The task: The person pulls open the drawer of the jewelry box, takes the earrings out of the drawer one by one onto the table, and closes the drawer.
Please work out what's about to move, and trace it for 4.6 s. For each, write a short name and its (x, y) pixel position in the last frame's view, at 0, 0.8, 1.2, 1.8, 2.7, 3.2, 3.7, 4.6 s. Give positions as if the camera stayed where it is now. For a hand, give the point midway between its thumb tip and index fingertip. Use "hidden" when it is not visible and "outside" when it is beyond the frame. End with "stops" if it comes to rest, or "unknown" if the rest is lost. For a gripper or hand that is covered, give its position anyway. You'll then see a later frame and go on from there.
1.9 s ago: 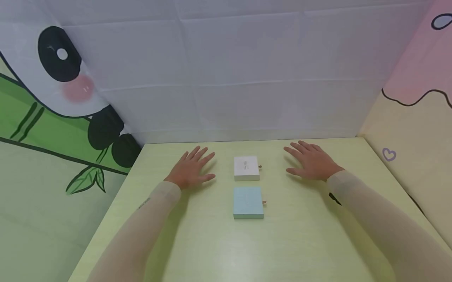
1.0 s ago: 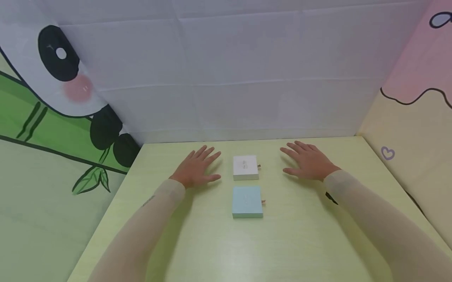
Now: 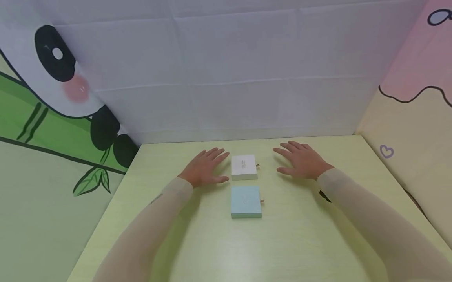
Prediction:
left hand: (222, 165) (230, 166) (233, 167) (237, 167) stops
right hand: (269, 159) (264, 161) (262, 161) (258, 162) (253, 165) stops

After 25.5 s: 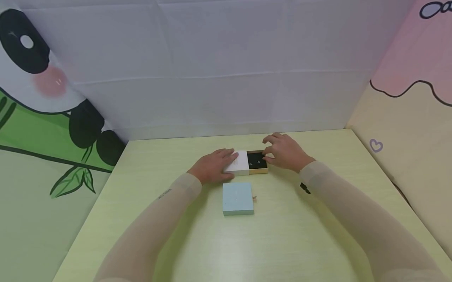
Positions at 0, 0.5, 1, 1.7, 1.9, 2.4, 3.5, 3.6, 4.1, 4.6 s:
small stud earring: (258, 162) (258, 162) hidden hidden hidden (258, 162) (260, 159) (261, 159) (264, 156) (267, 154)

